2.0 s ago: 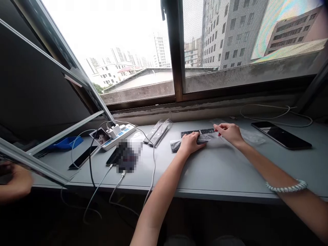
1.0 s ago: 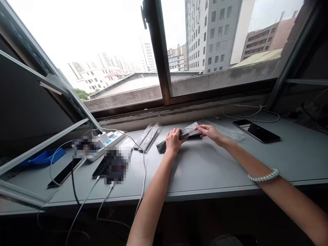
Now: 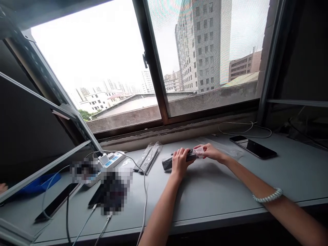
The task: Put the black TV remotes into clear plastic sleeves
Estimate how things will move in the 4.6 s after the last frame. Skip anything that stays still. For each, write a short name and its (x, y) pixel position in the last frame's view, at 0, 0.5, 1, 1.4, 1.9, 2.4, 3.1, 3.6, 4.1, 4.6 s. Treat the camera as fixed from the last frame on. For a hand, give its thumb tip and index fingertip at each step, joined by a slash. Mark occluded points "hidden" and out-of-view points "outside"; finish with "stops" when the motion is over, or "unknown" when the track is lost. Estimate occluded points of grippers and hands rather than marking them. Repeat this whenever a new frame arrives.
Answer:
black TV remote: (178, 159) (180, 155) (188, 149) (188, 148) (200, 143) (203, 150) (192, 158) (191, 164) (187, 166) (189, 163)
clear plastic sleeve: (187, 155) (184, 153) (182, 153) (180, 152) (177, 153) (175, 149) (182, 152) (180, 151) (175, 147) (164, 146)
left hand: (194, 159)/(190, 151) (186, 158)/(185, 149) (184, 158)/(181, 151) (182, 157)/(178, 150) (179, 155)/(175, 153) (175, 150)/(176, 155) (183, 154)/(180, 154) (180, 155)/(179, 153) (175, 151)/(173, 149) (167, 148)/(164, 147)
right hand: (194, 154)/(193, 154) (194, 150)/(194, 152) (202, 140)/(201, 141) (198, 141)/(198, 142) (213, 133)/(213, 133) (211, 136)/(207, 134) (192, 156)/(195, 154) (192, 168)/(193, 161) (193, 167)/(194, 160) (194, 163)/(195, 157)

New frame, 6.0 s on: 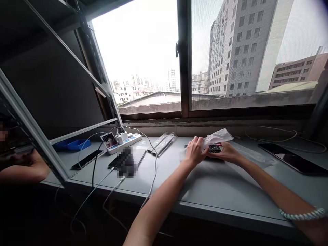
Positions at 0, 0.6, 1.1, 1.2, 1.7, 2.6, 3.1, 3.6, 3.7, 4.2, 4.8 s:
clear plastic sleeve: (208, 141) (210, 140) (217, 136) (224, 132) (244, 131) (239, 141) (237, 141) (233, 144) (231, 144) (232, 149) (232, 149)
left hand: (208, 146)/(204, 142) (202, 141)/(198, 146) (200, 137)/(197, 141) (197, 136)/(196, 138) (198, 139)/(198, 140) (198, 139)/(198, 141) (201, 141)/(201, 143) (202, 144)/(201, 146) (203, 144)/(202, 146) (175, 143)/(171, 137) (174, 145)/(170, 141)
right hand: (207, 153)/(207, 148) (218, 135)/(220, 134) (223, 131)/(222, 130) (232, 130)/(231, 130) (247, 128)/(244, 129) (234, 143)/(233, 138) (237, 142)/(233, 141) (238, 145)/(235, 144) (236, 148)/(235, 148) (232, 142)/(232, 143) (225, 141)/(225, 142)

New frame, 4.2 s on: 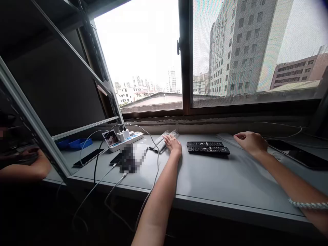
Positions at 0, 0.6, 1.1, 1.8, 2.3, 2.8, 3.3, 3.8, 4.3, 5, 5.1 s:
black TV remote: (167, 142) (171, 143) (179, 137) (191, 138) (192, 137) (197, 138) (199, 139) (197, 140) (196, 140) (180, 135) (182, 135)
clear plastic sleeve: (169, 139) (173, 140) (183, 133) (198, 136) (200, 136) (204, 136) (206, 137) (204, 140) (205, 140) (184, 132) (188, 134)
left hand: (177, 140)/(173, 135) (176, 142)/(172, 138) (185, 137)/(182, 133) (206, 142)/(202, 132) (207, 141)/(204, 131) (212, 143)/(210, 131) (214, 142)/(211, 131) (210, 146)/(210, 136) (212, 147)/(212, 136) (189, 135)/(187, 127) (192, 136)/(191, 128)
right hand: (235, 138)/(235, 139) (228, 136)/(229, 137) (223, 137)/(223, 137) (219, 133)/(220, 133) (221, 130)/(217, 133) (215, 134)/(212, 139) (217, 132)/(213, 136) (215, 138)/(213, 142) (217, 140)/(213, 143) (224, 132)/(221, 131) (221, 133)/(218, 130)

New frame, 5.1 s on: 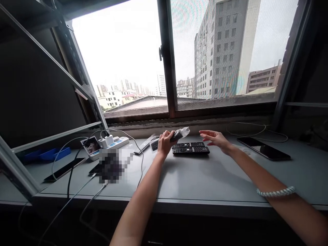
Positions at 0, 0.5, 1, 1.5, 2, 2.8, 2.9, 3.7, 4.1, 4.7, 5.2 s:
black TV remote: (167, 139) (179, 143) (180, 140) (193, 131) (206, 134) (193, 147) (194, 148) (196, 154) stops
clear plastic sleeve: (172, 137) (185, 142) (185, 140) (179, 136) (175, 134) (181, 138) (181, 138) (180, 138) (192, 139) (198, 130) (215, 138)
left hand: (177, 139)/(175, 132) (190, 147)/(189, 137) (188, 146)/(189, 136) (178, 142)/(177, 135) (170, 133)/(171, 135) (177, 142)/(174, 141) (178, 143)/(175, 142) (175, 144)/(173, 141) (187, 143)/(187, 138) (175, 138)/(176, 133) (196, 147)/(194, 141)
right hand: (201, 135)/(199, 133) (197, 139)/(197, 146) (197, 141)/(197, 145) (209, 128)/(208, 130) (220, 130)/(214, 130) (196, 145)/(201, 143) (197, 147)/(202, 146) (199, 146)/(206, 149) (197, 145)/(196, 130) (218, 133)/(204, 125) (220, 138)/(223, 133)

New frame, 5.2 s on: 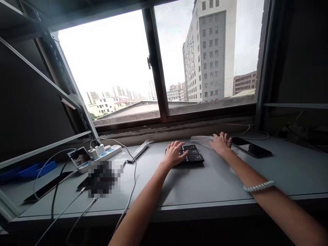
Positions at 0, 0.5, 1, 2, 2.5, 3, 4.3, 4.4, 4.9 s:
black remote in clear sleeve: (137, 152) (137, 152) (137, 152) (137, 152) (139, 152) (146, 153) (178, 144) (178, 144) (180, 146)
left hand: (189, 151)/(186, 145) (198, 163)/(188, 147) (198, 162)/(187, 147) (191, 154)/(183, 143) (150, 150)/(143, 147) (151, 152)/(146, 150) (178, 152)/(173, 147) (179, 151)/(173, 146) (183, 151)/(179, 144)
right hand: (211, 140)/(214, 136) (212, 140)/(208, 139) (209, 142)/(207, 142) (208, 143)/(207, 140) (205, 143)/(202, 143) (203, 143)/(202, 144) (195, 136)/(193, 139) (196, 135)/(194, 138) (199, 134)/(193, 139)

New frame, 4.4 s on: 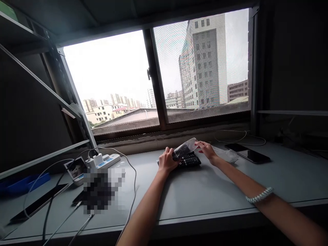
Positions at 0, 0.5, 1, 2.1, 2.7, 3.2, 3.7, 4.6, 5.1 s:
left hand: (179, 159)/(174, 154) (184, 158)/(179, 151) stops
right hand: (196, 142)/(194, 146) (199, 141)/(193, 146) (200, 142)/(196, 145) (195, 142)/(196, 144) (198, 141)/(197, 144) (195, 146)/(196, 146) (195, 146)/(196, 148) stops

